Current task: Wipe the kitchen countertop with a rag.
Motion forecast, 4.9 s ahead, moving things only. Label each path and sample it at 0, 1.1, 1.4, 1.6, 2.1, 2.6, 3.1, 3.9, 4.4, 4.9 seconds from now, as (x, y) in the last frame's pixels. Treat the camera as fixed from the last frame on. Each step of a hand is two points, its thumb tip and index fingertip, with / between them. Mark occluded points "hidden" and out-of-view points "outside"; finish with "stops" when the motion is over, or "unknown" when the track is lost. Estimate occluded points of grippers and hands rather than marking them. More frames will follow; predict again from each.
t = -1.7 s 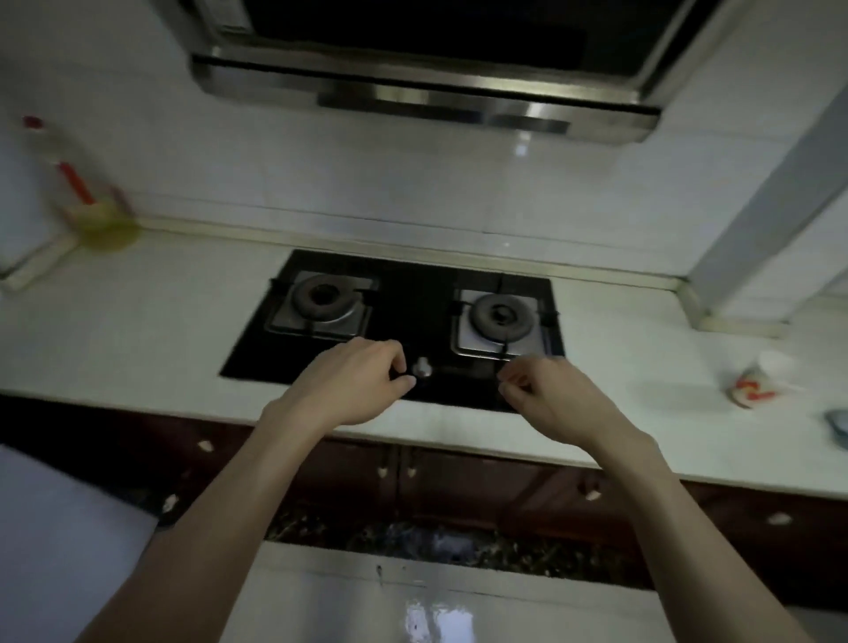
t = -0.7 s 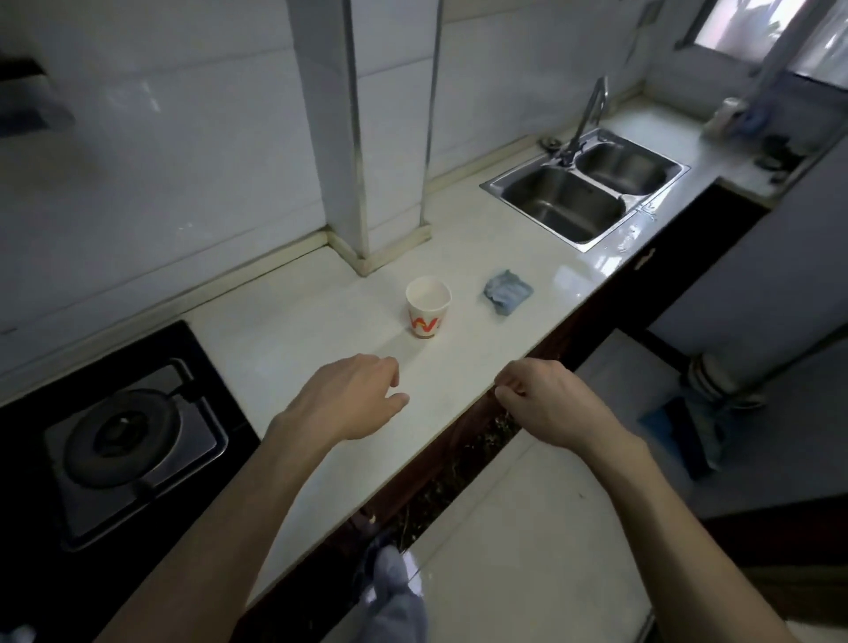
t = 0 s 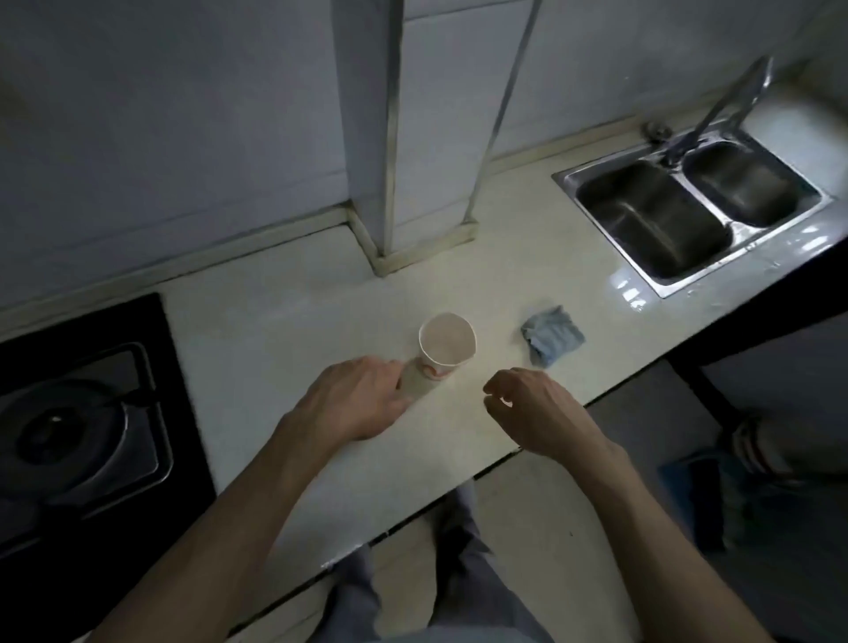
white and red paper cup: (444, 346) (401, 306) (334, 227) (314, 214) (318, 224) (326, 229) stops
blue rag: (551, 335) (551, 335) (551, 335) (551, 335) (551, 335) (551, 335) (551, 335) (571, 355) (599, 364) (649, 329)
left hand: (411, 389)/(394, 379) (393, 326)/(385, 302) (319, 245)/(323, 230) (289, 218)/(307, 213) (293, 217)/(310, 218) (359, 252)/(360, 254) (515, 381)/(505, 372) (569, 432)/(543, 400) (592, 410)/(571, 383) (601, 370)/(593, 375)
right hand: (489, 390)/(484, 383) (398, 328)/(397, 261) (320, 248)/(332, 185) (301, 229)/(312, 176) (309, 240)/(321, 181) (443, 284)/(437, 265) (574, 379)/(566, 358) (589, 402)/(565, 360) (614, 411)/(591, 368) (661, 372)/(641, 328)

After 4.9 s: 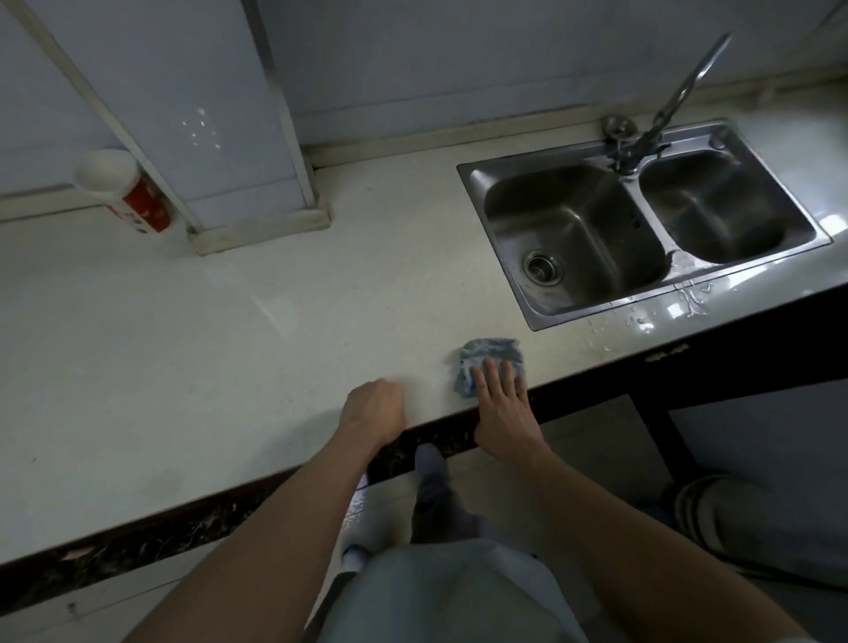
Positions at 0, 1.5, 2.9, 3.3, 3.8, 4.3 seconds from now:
blue rag: (490, 366) (429, 155) (469, 378) (453, 335) (409, 210) (370, 166)
left hand: (387, 406)/(386, 409) (425, 293)/(413, 258) (426, 441)/(426, 406) (406, 377)/(408, 372) (378, 298)/(365, 274) (374, 296)/(364, 270)
right hand: (485, 421)/(479, 363) (420, 184)/(420, 150) (463, 443)/(455, 377) (428, 381)/(437, 331) (396, 250)/(395, 210) (347, 198)/(353, 168)

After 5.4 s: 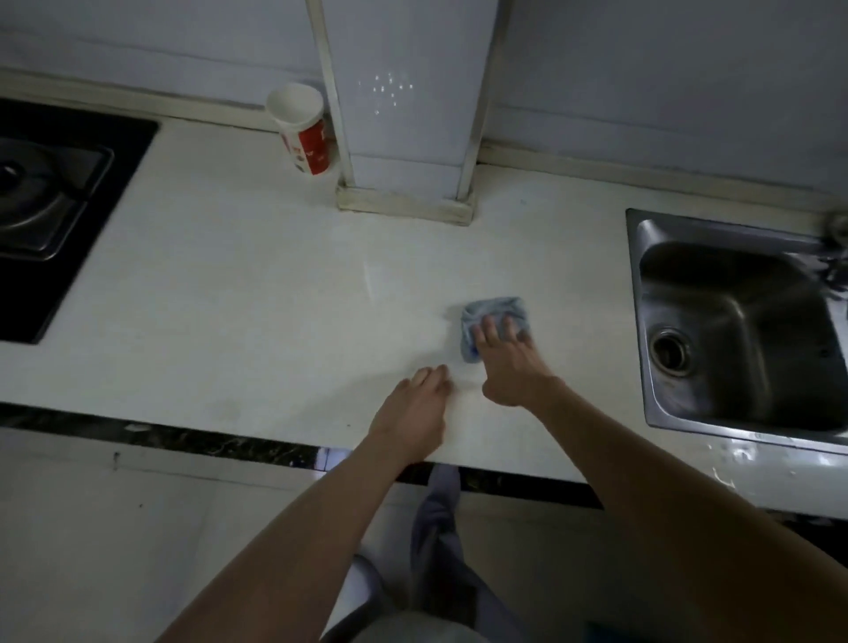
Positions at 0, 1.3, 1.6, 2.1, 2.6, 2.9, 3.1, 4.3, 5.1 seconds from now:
blue rag: (494, 326) (445, 318) (446, 245) (419, 230) (350, 247) (384, 305) (364, 378) (288, 252) (293, 195)
left hand: (430, 410)/(446, 375) (363, 392)/(373, 371) (343, 359)/(352, 326) (342, 357)/(353, 323) (303, 362)/(316, 336) (284, 411)/(300, 382) (268, 452)/(284, 418) (196, 355)/(200, 368) (165, 322)/(191, 301)
right hand: (487, 379)/(475, 322) (423, 369)/(427, 313) (426, 289)/(429, 242) (380, 263)/(405, 220) (356, 289)/(335, 249) (377, 353)/(369, 300) (350, 433)/(352, 368) (273, 292)/(278, 246) (269, 234)/(282, 191)

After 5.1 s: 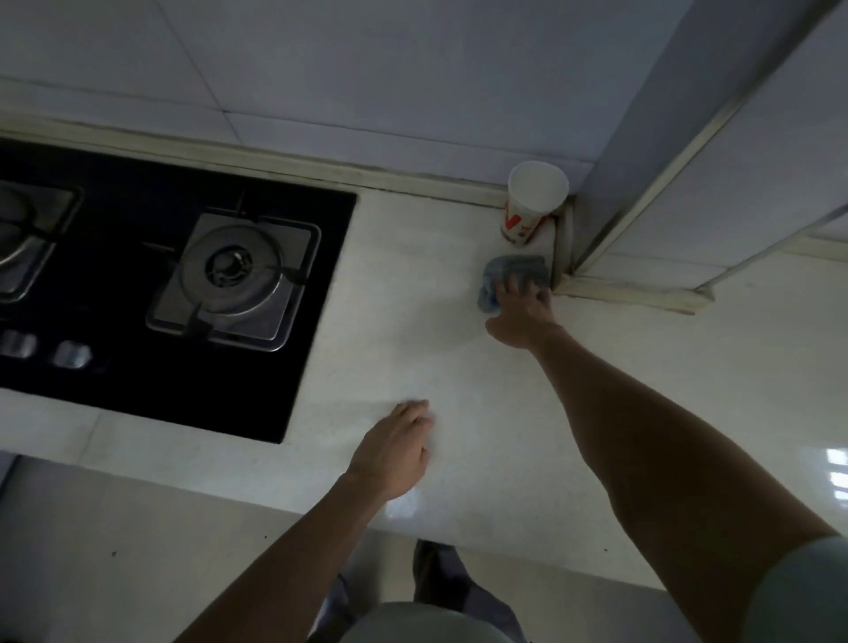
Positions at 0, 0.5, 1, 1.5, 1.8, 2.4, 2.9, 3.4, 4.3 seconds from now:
blue rag: (513, 281) (446, 445) (383, 515) (373, 451) (394, 357) (434, 220) (431, 219) (365, 356) (280, 481)
left hand: (423, 433)/(435, 404) (346, 526)/(365, 491) (315, 561)/(338, 502) (324, 478)/(332, 471) (344, 405)/(360, 367) (363, 338)/(374, 304) (357, 337)/(373, 305) (299, 490)/(310, 483) (214, 527)/(227, 507)
right hand: (488, 322)/(496, 273) (416, 499)/(433, 431) (339, 567)/(369, 497) (354, 512)/(356, 441) (377, 409)/(378, 350) (415, 260)/(419, 213) (414, 260)/(420, 217) (350, 410)/(352, 347) (241, 532)/(270, 464)

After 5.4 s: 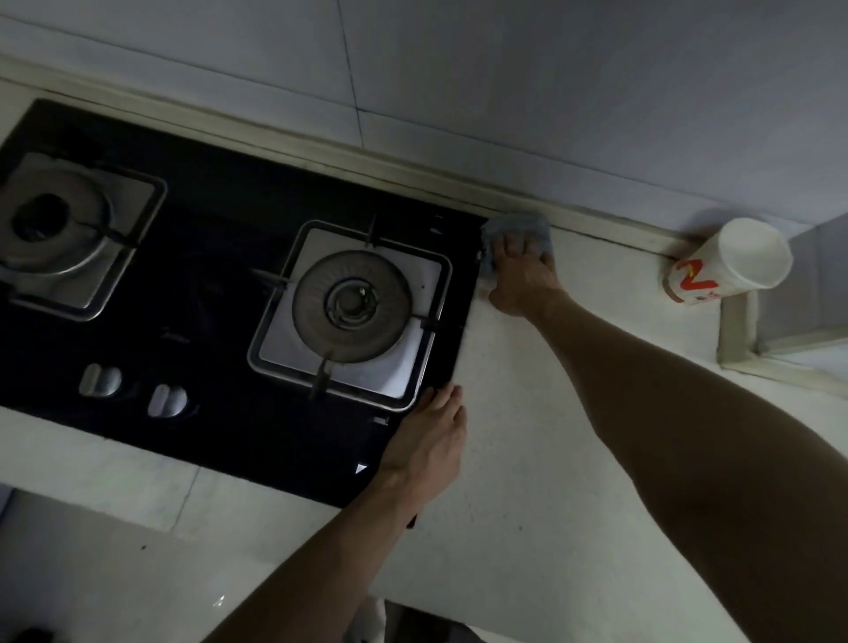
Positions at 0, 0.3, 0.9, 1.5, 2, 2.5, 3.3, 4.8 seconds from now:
blue rag: (517, 243) (518, 229) (605, 312) (540, 573) (559, 570) outside outside outside
left hand: (454, 429)/(463, 388) (456, 428)/(466, 386) (460, 451)/(470, 410) outside/(463, 605) outside/(520, 631) outside/(714, 616) outside/(735, 586) outside/(681, 639)
right hand: (493, 288)/(498, 231) (498, 271)/(501, 222) (561, 361)/(589, 303) (504, 640)/(519, 558) (533, 638)/(538, 558) (832, 554)/(833, 486) outside outside

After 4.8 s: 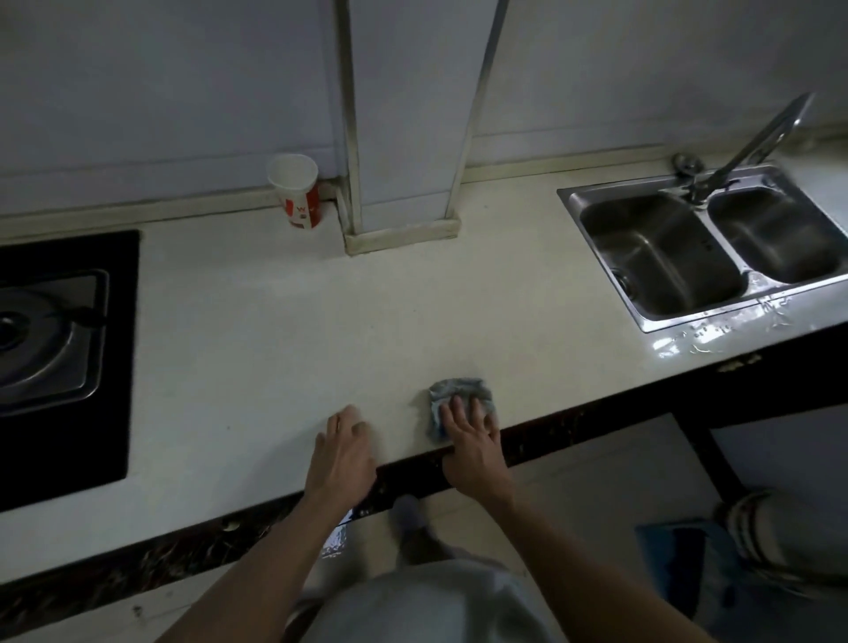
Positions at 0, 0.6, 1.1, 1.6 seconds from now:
blue rag: (460, 406) (307, 401) (372, 329) (505, 330)
left hand: (362, 453)/(364, 430) (310, 469)/(299, 431) (320, 451)/(321, 431) (389, 429)/(385, 410)
right hand: (449, 451)/(446, 398) (321, 441)/(295, 410) (396, 350)/(366, 339) (507, 364)/(498, 349)

